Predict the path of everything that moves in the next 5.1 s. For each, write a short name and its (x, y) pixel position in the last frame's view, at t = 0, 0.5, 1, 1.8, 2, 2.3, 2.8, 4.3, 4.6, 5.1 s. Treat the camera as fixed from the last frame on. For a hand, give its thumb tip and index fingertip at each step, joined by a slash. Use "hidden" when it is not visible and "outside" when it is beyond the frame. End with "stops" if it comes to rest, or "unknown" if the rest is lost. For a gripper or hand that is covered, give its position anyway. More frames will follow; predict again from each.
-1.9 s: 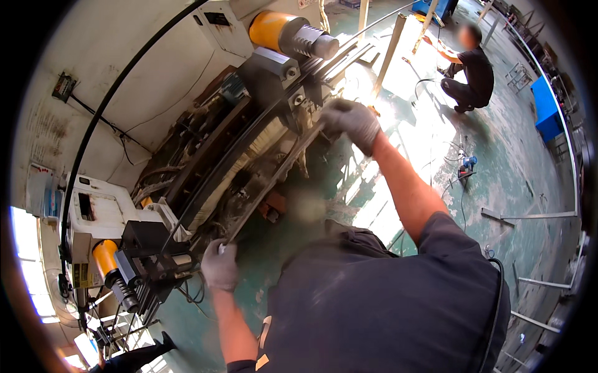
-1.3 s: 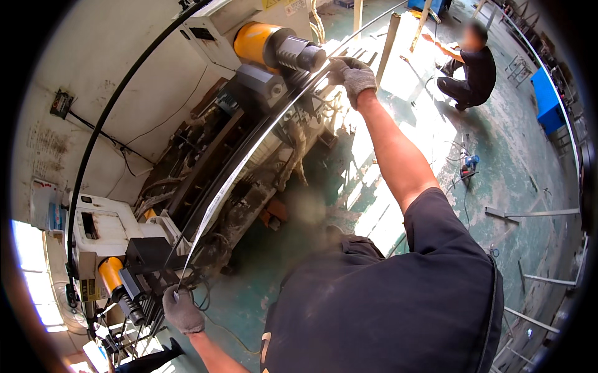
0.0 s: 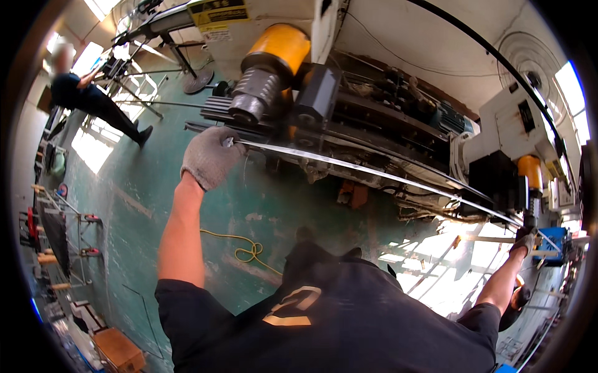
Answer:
green tape measure: (383, 175) (358, 141) (359, 144) (357, 145) (358, 155) (378, 225) (421, 168) hidden hidden hidden
left hand: (245, 145)/(240, 136) (218, 122)/(217, 116) (220, 120)/(216, 117) (221, 122)/(215, 121) (223, 125)/(219, 123) (232, 173)/(230, 169) (426, 145)/(429, 154) (519, 188)/(512, 196) (492, 273)/(482, 275) (473, 312)/(468, 310)
right hand: (539, 231)/(536, 226) (537, 216)/(534, 222) (540, 227)/(538, 226) (541, 222)/(537, 225) (543, 225)/(540, 226) (544, 244)/(541, 240) (433, 189)/(449, 150) (564, 174)/(563, 173) (559, 280)/(557, 281) (477, 323)/(492, 319)

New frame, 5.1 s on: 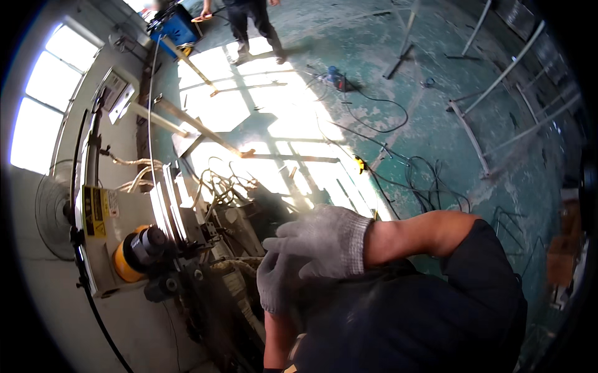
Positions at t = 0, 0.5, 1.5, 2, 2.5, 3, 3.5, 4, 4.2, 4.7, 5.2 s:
silver rod with black stop plate: hidden hidden hidden hidden hidden (548, 292) (548, 292) (560, 266) stops
left hand: (294, 251)/(297, 244) (408, 235)/(410, 219) (477, 308)/(482, 300) (512, 336)/(514, 330) (517, 308)/(515, 308) (542, 307)/(539, 308) (559, 294)/(557, 295) unknown
right hand: (303, 271)/(276, 239) (383, 266)/(404, 213) (474, 303)/(490, 283) (517, 340)/(522, 322) unknown

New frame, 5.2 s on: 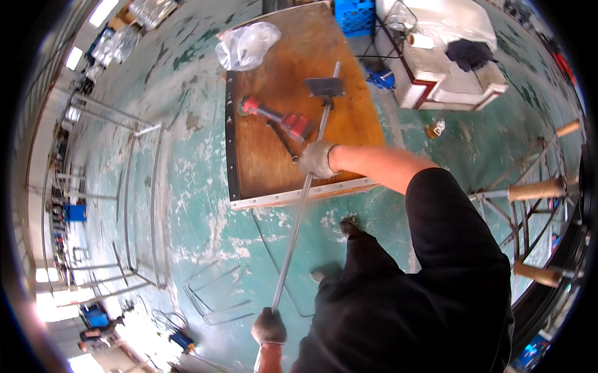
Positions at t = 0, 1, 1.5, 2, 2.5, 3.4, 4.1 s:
silver rod with black stop plate: (306, 186) (177, 283) (114, 297) (148, 359) (155, 361) (146, 370) (134, 364)
left hand: (276, 312)/(274, 315) outside outside outside outside outside outside
right hand: (317, 174)/(317, 171) (219, 325)/(228, 315) (164, 366)/(170, 367) outside outside outside outside

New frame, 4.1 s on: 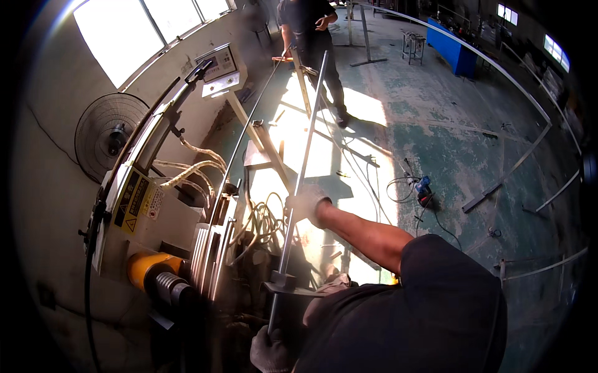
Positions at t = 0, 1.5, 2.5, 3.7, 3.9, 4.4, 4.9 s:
silver rod with black stop plate: (299, 185) (278, 81) (271, 85) (272, 97) (272, 98) (274, 85) (264, 82)
long thin black tube: (207, 238) (207, 238) (207, 238) (223, 189) (226, 188) (223, 182) (218, 185)
left hand: (278, 331)/(270, 329) (262, 143)/(259, 149) (243, 137)/(235, 134) (225, 142)/(222, 135) (228, 137)/(227, 131) (226, 133)/(224, 127) (224, 126)/(222, 129)
right hand: (286, 203)/(288, 204) (270, 88)/(276, 93) (268, 96)/(272, 103) (266, 102)/(269, 106) (264, 100)/(268, 106) (270, 95)/(275, 99) (238, 82)/(242, 87)

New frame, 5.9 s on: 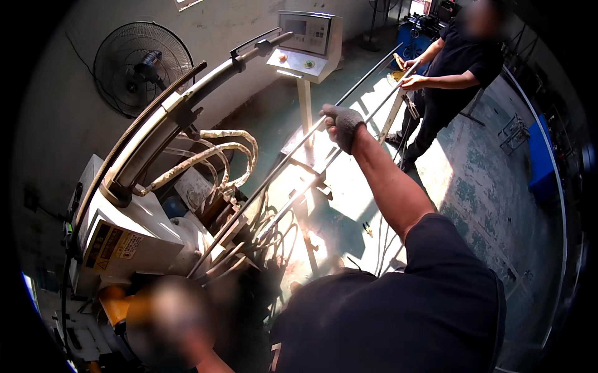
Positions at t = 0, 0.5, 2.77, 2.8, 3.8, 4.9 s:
long thin black tube: (234, 222) (187, 279) (159, 343) (160, 345) outside hidden
left hand: (184, 298)/(181, 287) (181, 298)/(176, 292) (134, 359)/(133, 358) (132, 360)/(131, 359) outside unknown
right hand: (324, 107)/(321, 113) (298, 126)/(293, 133) (250, 202)/(251, 211) (252, 203)/(253, 212) (221, 352)/(230, 359) outside

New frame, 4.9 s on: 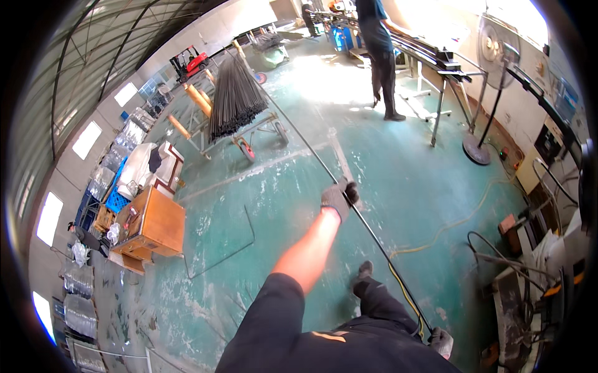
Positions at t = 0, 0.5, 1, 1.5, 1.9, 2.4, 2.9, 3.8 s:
long thin black tube: (348, 199) (283, 133) (247, 101) hidden hidden hidden hidden hidden
left hand: (343, 180)/(347, 181) (294, 139)/(297, 139) (250, 120)/(254, 123) (257, 160)/(260, 162) (290, 188)/(291, 194) (357, 275)/(357, 276) outside unknown
right hand: (437, 328)/(431, 338) (323, 189)/(325, 197) (256, 122)/(257, 124) (245, 130)/(250, 132) (290, 185)/(298, 188) (351, 319)/(358, 319) outside unknown

